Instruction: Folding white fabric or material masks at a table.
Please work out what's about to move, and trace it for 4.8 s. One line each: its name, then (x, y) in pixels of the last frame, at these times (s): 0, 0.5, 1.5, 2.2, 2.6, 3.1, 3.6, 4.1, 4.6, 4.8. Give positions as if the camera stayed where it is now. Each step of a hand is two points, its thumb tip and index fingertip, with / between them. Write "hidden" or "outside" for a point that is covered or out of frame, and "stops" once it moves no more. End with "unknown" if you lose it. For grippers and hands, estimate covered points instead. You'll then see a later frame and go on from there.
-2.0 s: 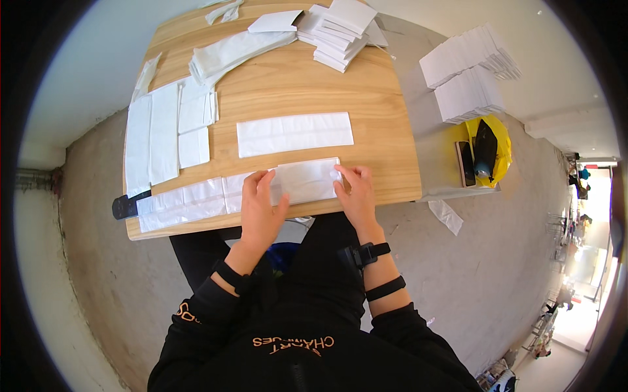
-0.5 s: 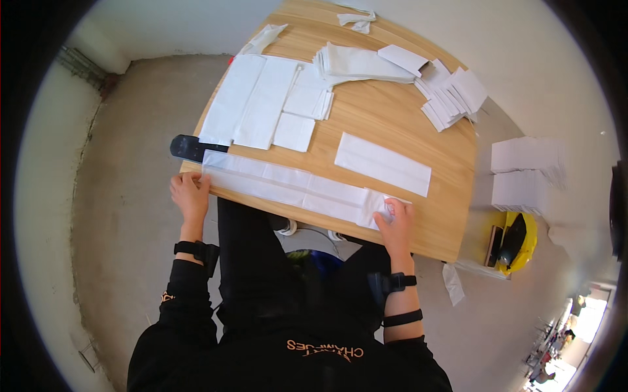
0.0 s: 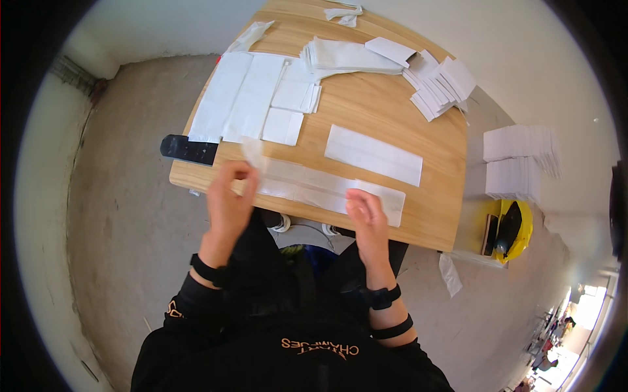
long white fabric strip: (304, 184) (370, 197) (390, 206) (403, 208) (398, 207) (394, 204) (415, 208) (402, 208) stops
left hand: (253, 174)/(247, 170) (336, 222)/(337, 187) (328, 209)/(329, 205) (327, 209)/(329, 205) (322, 203)/(321, 199) (321, 203)/(318, 197) (370, 222)/(372, 216) (328, 217)/(332, 193) (359, 228)/(363, 187) unknown
right hand: (349, 204)/(354, 189) (390, 196)/(386, 186) (426, 213)/(426, 212) (372, 203)/(376, 192) (358, 206)/(360, 191) (349, 209)/(358, 186) (386, 199)/(389, 193) (387, 203)/(401, 192) stops

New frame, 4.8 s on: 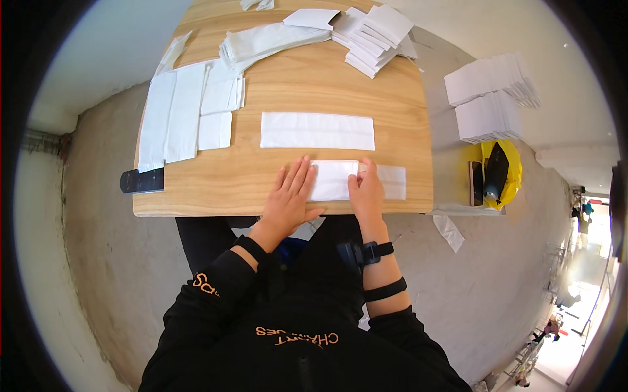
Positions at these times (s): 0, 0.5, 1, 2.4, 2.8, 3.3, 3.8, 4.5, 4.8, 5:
long white fabric strip: (345, 180) (350, 179) (386, 180) stops
long white fabric strip: (318, 130) (318, 130) (318, 131) (285, 139) (270, 155) (250, 184) (255, 184) (256, 182) (254, 184) (248, 183)
right hand: (352, 177)/(363, 160) (360, 181)/(361, 168) (369, 148)/(369, 147) (327, 129)/(335, 116) (329, 138)/(338, 128) (361, 183)/(364, 180) (357, 186)/(366, 179) (356, 185)/(365, 176) (353, 186)/(358, 173) (354, 185)/(357, 170)

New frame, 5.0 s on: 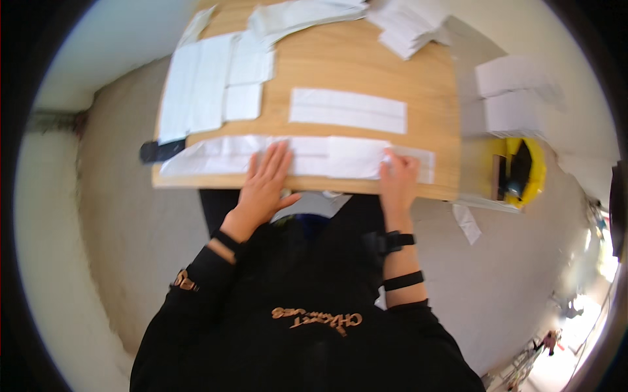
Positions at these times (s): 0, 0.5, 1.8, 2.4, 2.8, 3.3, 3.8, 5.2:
long white fabric strip: (417, 165) (417, 165) (417, 165) (417, 165) (410, 165) (418, 165) (370, 156) (373, 152)
left hand: (297, 197)/(287, 151) (306, 193)/(292, 147) (344, 195)/(345, 145) (345, 193)/(347, 146) (338, 197)/(339, 148) (340, 196)/(341, 148) (340, 182)/(333, 141) (338, 195)/(345, 171)
right hand: (384, 166)/(388, 152) (388, 164)/(391, 150) (364, 169)/(373, 142) (413, 170)/(422, 157) (414, 174)/(435, 170) (422, 167)/(423, 167) (364, 173)/(368, 166) (369, 172)/(370, 163)

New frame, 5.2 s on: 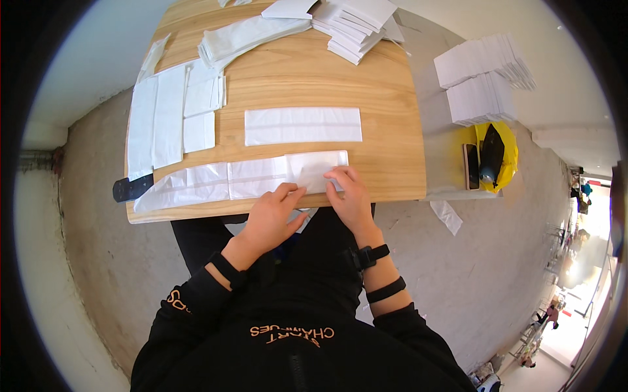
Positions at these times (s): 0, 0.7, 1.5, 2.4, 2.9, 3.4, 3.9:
long white fabric strip: (318, 171) (316, 174) (299, 175) (299, 175) (299, 175) hidden hidden
long white fabric strip: (242, 179) (242, 179) (242, 179) (230, 179) (270, 177) (323, 170) (330, 171)
left hand: (301, 212)/(304, 188) (297, 209)/(296, 186) (312, 218)/(307, 172) (161, 185)/(157, 186) (299, 205)/(299, 191) (258, 194)/(249, 173) (270, 194)/(271, 191)
right hand: (329, 184)/(329, 176) (345, 175)/(346, 161) (314, 174)/(315, 161) (313, 174)/(313, 163) (306, 184)/(308, 171) (384, 164)/(380, 158) (389, 165)/(387, 166)

